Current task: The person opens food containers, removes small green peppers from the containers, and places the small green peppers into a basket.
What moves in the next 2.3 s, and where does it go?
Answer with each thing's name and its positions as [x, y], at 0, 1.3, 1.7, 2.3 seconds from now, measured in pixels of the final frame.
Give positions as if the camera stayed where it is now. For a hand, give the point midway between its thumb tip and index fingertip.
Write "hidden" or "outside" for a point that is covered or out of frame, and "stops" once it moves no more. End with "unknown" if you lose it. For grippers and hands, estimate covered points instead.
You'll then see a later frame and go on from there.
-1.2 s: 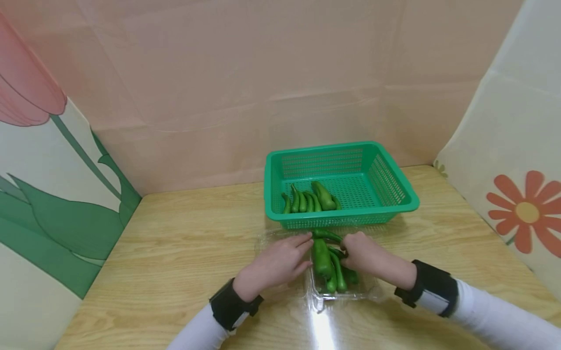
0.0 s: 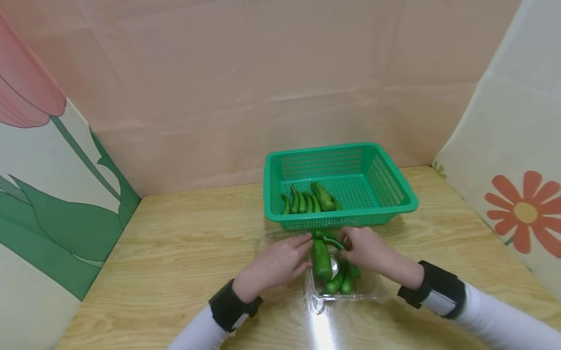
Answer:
small green pepper: [352, 269] [351, 225] [346, 206] [343, 186]
right hand: [355, 249] [359, 210] [354, 191] [353, 173]

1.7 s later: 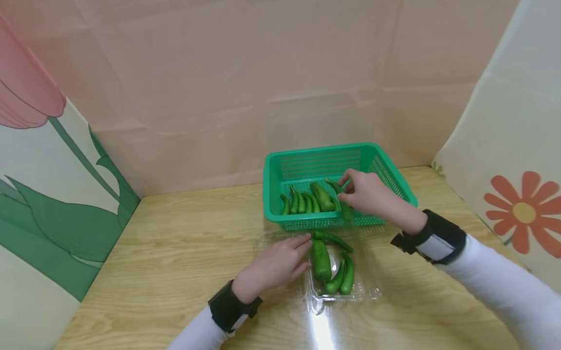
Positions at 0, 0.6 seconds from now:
small green pepper: [345, 206] [342, 186]
right hand: [354, 192] [352, 174]

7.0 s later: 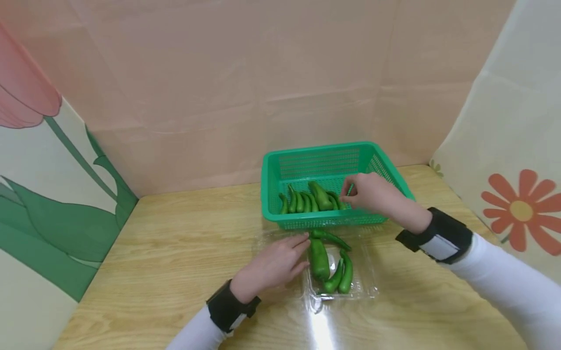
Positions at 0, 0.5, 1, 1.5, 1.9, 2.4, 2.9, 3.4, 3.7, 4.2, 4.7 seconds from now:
small green pepper: [347, 274] [347, 274] [347, 274] [348, 276] [348, 277] [346, 278] [344, 276] [346, 275] [349, 272] [352, 268] [351, 257]

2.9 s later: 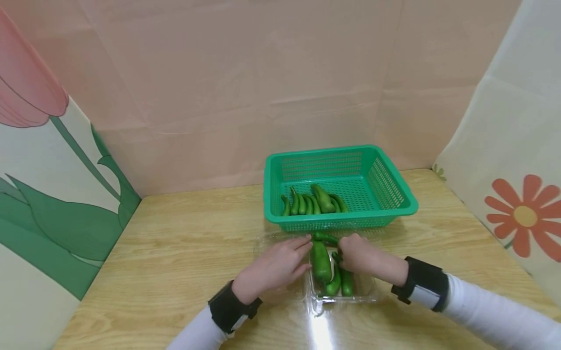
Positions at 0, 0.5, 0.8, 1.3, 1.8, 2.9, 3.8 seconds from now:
small green pepper: [346, 279] [348, 278] [351, 275] [355, 271] [353, 259] [349, 202] [346, 185]
right hand: [358, 263] [360, 260] [359, 259] [360, 253] [358, 240] [359, 186] [355, 170]

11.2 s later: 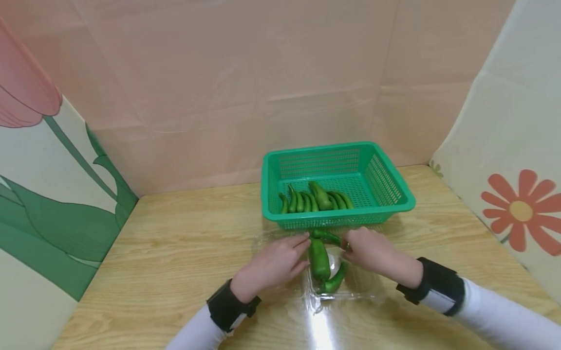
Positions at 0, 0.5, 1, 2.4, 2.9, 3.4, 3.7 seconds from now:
right hand: [357, 255] [358, 255] [355, 261] [358, 274] [361, 271] [361, 262] [357, 254]

